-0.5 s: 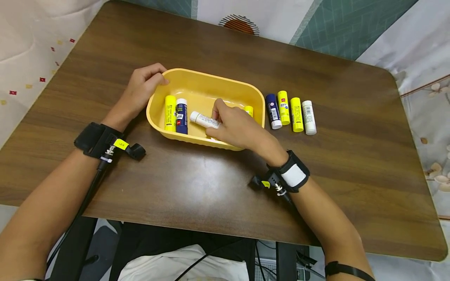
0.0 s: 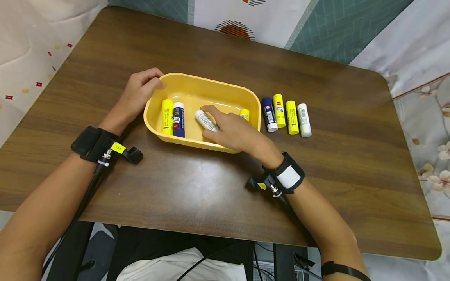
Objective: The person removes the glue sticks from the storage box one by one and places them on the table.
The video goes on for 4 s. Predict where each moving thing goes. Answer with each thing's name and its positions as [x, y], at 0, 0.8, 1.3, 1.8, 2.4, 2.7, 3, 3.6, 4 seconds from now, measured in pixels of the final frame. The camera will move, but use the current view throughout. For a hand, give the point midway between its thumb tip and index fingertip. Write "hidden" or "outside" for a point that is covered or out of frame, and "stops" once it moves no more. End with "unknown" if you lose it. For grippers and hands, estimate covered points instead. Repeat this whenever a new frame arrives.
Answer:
white glue stick: [207, 123] [216, 110] [260, 87] [264, 97] [267, 105] [264, 108] stops
right hand: [200, 121] [209, 106] [252, 80] [259, 86] [260, 96] [258, 98] [257, 99] [266, 93] [262, 78]

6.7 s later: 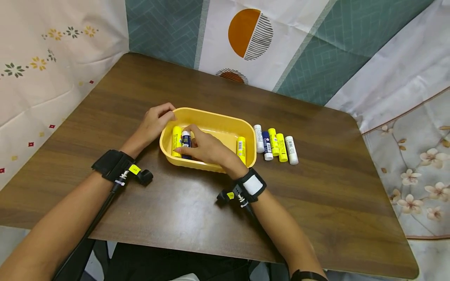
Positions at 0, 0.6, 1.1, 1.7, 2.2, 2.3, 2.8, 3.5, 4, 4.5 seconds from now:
yellow plastic storage box: [208, 140] [208, 140] [207, 140] [206, 139] [206, 139] [207, 139] [207, 139] [207, 140] [199, 136] [194, 133]
dark blue glue stick: [186, 145] [198, 136] [220, 129] [241, 128] [236, 135] [235, 136] [234, 139] [236, 138] [244, 133] [250, 137]
left hand: [173, 115] [174, 115] [172, 114] [171, 113] [172, 113] [171, 113] [171, 113] [172, 113] [164, 110] [158, 107]
right hand: [178, 141] [191, 125] [212, 118] [236, 120] [231, 128] [230, 128] [229, 132] [231, 131] [237, 124] [244, 127]

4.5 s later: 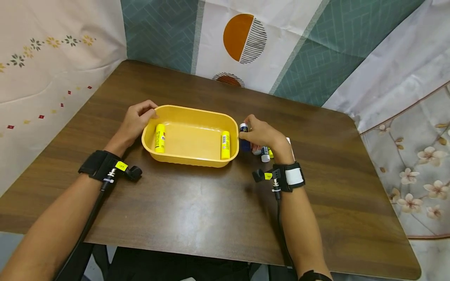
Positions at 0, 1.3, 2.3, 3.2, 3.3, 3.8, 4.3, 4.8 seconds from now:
yellow plastic storage box: [191, 136] [191, 135] [191, 136] [192, 137] [192, 137] [192, 136] [186, 134] [179, 136]
yellow glue stick: [225, 145] [225, 145] [225, 145] [225, 147] [225, 144] [235, 123] [247, 129] [234, 136]
left hand: [154, 111] [155, 111] [156, 112] [156, 112] [156, 112] [155, 111] [149, 109] [146, 108]
right hand: [239, 129] [244, 124] [218, 133] [219, 135] [219, 132] [233, 114] [239, 119] [230, 126]

